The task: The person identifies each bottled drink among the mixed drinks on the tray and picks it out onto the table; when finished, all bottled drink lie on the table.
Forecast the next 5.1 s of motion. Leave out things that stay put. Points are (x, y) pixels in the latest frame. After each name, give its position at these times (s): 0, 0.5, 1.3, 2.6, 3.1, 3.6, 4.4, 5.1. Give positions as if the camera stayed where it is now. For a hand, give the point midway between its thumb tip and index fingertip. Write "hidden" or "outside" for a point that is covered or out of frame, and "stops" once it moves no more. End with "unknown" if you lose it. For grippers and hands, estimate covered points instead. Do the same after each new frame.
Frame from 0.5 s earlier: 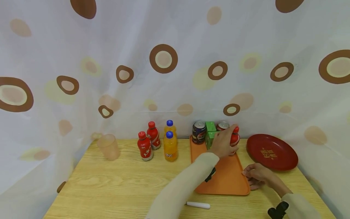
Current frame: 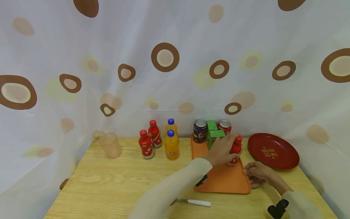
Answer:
red bottled drink: (236, 150) (225, 161) (218, 167) (159, 157) (157, 155) stops
left hand: (242, 143) (231, 154) (224, 159) (167, 150) (163, 147) (160, 144) (147, 113) (153, 126)
right hand: (245, 170) (245, 168) (243, 164) (244, 165) (243, 164) (242, 163) (247, 110) (232, 126)

